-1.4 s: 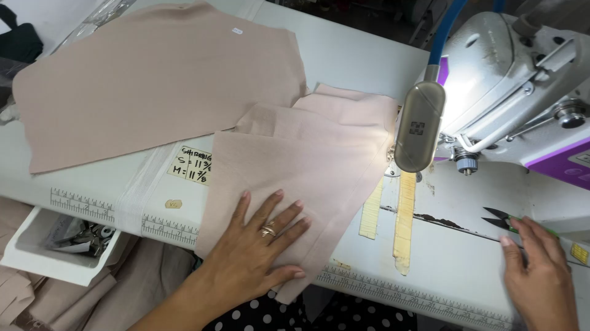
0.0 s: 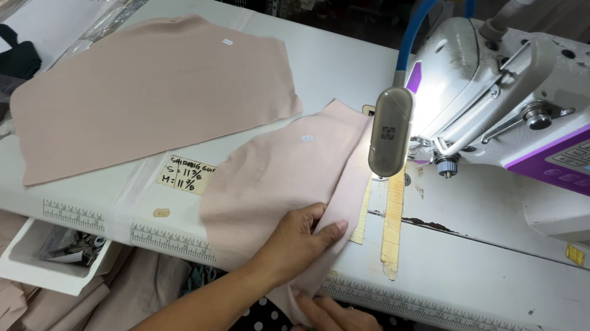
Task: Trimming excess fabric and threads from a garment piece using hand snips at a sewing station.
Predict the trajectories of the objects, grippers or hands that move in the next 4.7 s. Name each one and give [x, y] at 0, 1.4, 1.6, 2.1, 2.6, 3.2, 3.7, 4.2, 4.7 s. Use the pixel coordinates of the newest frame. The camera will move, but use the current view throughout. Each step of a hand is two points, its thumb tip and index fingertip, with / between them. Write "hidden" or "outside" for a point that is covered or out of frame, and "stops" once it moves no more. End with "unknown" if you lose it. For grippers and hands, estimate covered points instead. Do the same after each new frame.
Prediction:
green and black thread snips: hidden [391, 243] [391, 241] [387, 251] [379, 251] [378, 246] [404, 243] [385, 244] [384, 243]
pink fabric piece with folded hem: [286, 193] [299, 202] [300, 203] [296, 202] stops
left hand: [347, 223]/[347, 228] [365, 241]/[368, 240] [361, 242]/[365, 239] [355, 232]/[358, 241] [348, 222]/[343, 240] [349, 221]/[345, 238] [347, 221]/[342, 238] [348, 222]/[337, 239] [353, 227]/[342, 241]
right hand: [296, 323]/[300, 291] [374, 254]/[382, 222] [378, 252]/[384, 224] [372, 256]/[384, 230] [363, 258]/[375, 232] [363, 250]/[374, 227] [386, 246]/[403, 226] [371, 242]/[390, 228] [369, 253]/[374, 225]

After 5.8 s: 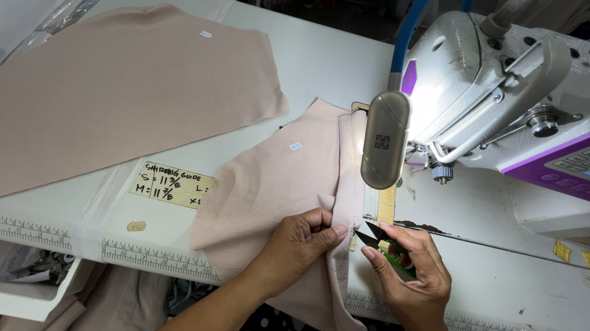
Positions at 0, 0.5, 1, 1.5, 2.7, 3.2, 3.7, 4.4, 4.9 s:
green and black thread snips: [386, 246] [385, 245] [384, 245] [392, 244] [385, 251] [383, 247] [386, 248] [392, 282] [405, 252]
right hand: [368, 249]/[384, 227] [366, 247]/[383, 226] [364, 248]/[383, 226] [373, 251]/[385, 221] [371, 253]/[386, 231] [366, 254]/[377, 229] [369, 252]/[383, 229] [356, 269]/[370, 251] [380, 255]/[383, 270]

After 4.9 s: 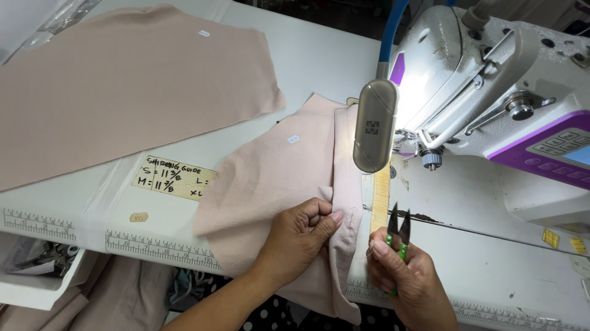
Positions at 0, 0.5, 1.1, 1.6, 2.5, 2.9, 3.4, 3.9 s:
green and black thread snips: [397, 239] [395, 248] [370, 231] [373, 242] [366, 239] [367, 238] [371, 234] [377, 234]
left hand: [341, 217]/[338, 226] [349, 234]/[346, 241] [336, 212]/[337, 214] [335, 218]/[338, 205] [334, 218]/[337, 206] [334, 219]/[337, 207] [339, 226]/[341, 210] [338, 223]/[342, 211]
right hand: [373, 243]/[376, 257] [370, 248]/[351, 248] [353, 240]/[362, 210] [360, 245]/[373, 222] [358, 239]/[368, 221] [353, 246]/[362, 219] [365, 245]/[361, 219] [363, 232]/[379, 218]

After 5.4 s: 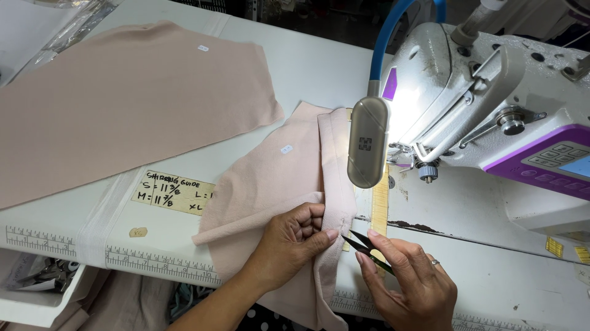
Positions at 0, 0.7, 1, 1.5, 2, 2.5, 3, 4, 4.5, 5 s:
green and black thread snips: [372, 251] [355, 285] [402, 263] [393, 219] [358, 255] [394, 251] [389, 244] [381, 263] [378, 261] [385, 265]
pink fabric piece with folded hem: [284, 208] [286, 208] [287, 208] [276, 212] [269, 215] stops
left hand: [337, 233]/[341, 220] [337, 233]/[352, 211] [346, 259]/[355, 239] [330, 302]/[337, 263] [342, 277]/[330, 223] [342, 280]/[329, 223] [340, 279]/[330, 223] [341, 280]/[339, 229] [345, 287]/[340, 229] [345, 288]/[331, 223]
right hand: [361, 249]/[371, 232] [326, 279]/[360, 243] [389, 268]/[390, 260] [382, 225]/[388, 215] [349, 266]/[350, 254] [373, 255]/[369, 263] [371, 246]/[378, 263] [377, 272]/[379, 246] [373, 267]/[377, 244] [362, 282]/[369, 239]

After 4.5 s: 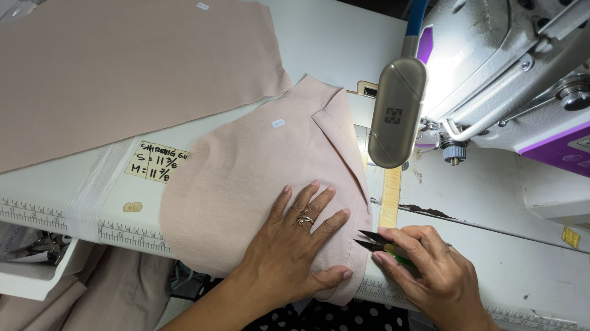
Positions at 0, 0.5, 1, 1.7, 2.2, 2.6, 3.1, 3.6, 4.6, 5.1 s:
green and black thread snips: [384, 246] [393, 251] [383, 249] [375, 245] [373, 238] [405, 234] [395, 235] [368, 243] [370, 300] [407, 236]
pink fabric piece with folded hem: [271, 191] [269, 193] [270, 194] [267, 195] [266, 194] [266, 195] [260, 195] [260, 200] [289, 196] [292, 196]
left hand: [349, 271]/[347, 212] [348, 273]/[337, 205] [348, 275]/[338, 204] [347, 277]/[337, 205] [347, 276]/[337, 206] [346, 276]/[336, 205] [346, 275]/[332, 202] [354, 277]/[331, 204] [366, 210]/[373, 205] [366, 211]/[372, 203]
right hand: [379, 253]/[385, 229] [366, 267]/[377, 223] [398, 249]/[380, 240] [378, 247]/[375, 246] [376, 247]/[377, 243] [398, 238]/[395, 256] [376, 242]/[371, 235] [362, 256]/[363, 253] [366, 302]/[352, 270] [392, 235]/[411, 215]

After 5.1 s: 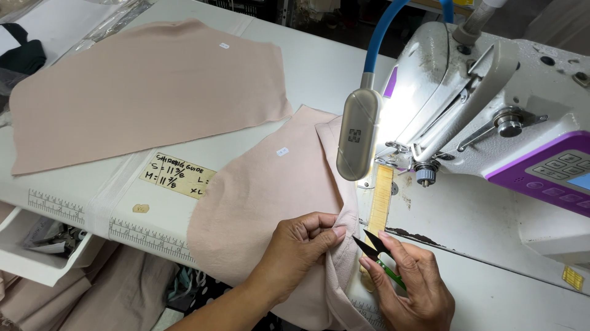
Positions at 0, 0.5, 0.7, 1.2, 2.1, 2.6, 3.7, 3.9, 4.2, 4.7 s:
green and black thread snips: [381, 257] [376, 253] [377, 250] [389, 252] [386, 250] [360, 250] [381, 253] [369, 247] [420, 274] [411, 302]
left hand: [345, 231]/[352, 224] [345, 234]/[352, 226] [345, 234]/[353, 224] [344, 237]/[346, 212] [346, 238]/[352, 217] [344, 237]/[346, 216] [345, 237]/[348, 219] [343, 236]/[347, 223] [337, 224]/[339, 207] [338, 221]/[332, 180]
right hand: [368, 256]/[385, 236] [362, 261]/[370, 230] [362, 257]/[375, 227] [372, 258]/[383, 229] [367, 253]/[381, 224] [357, 243]/[364, 236] [358, 249]/[360, 237] [355, 245]/[365, 241] [402, 259]/[391, 255] [392, 304]/[393, 279]

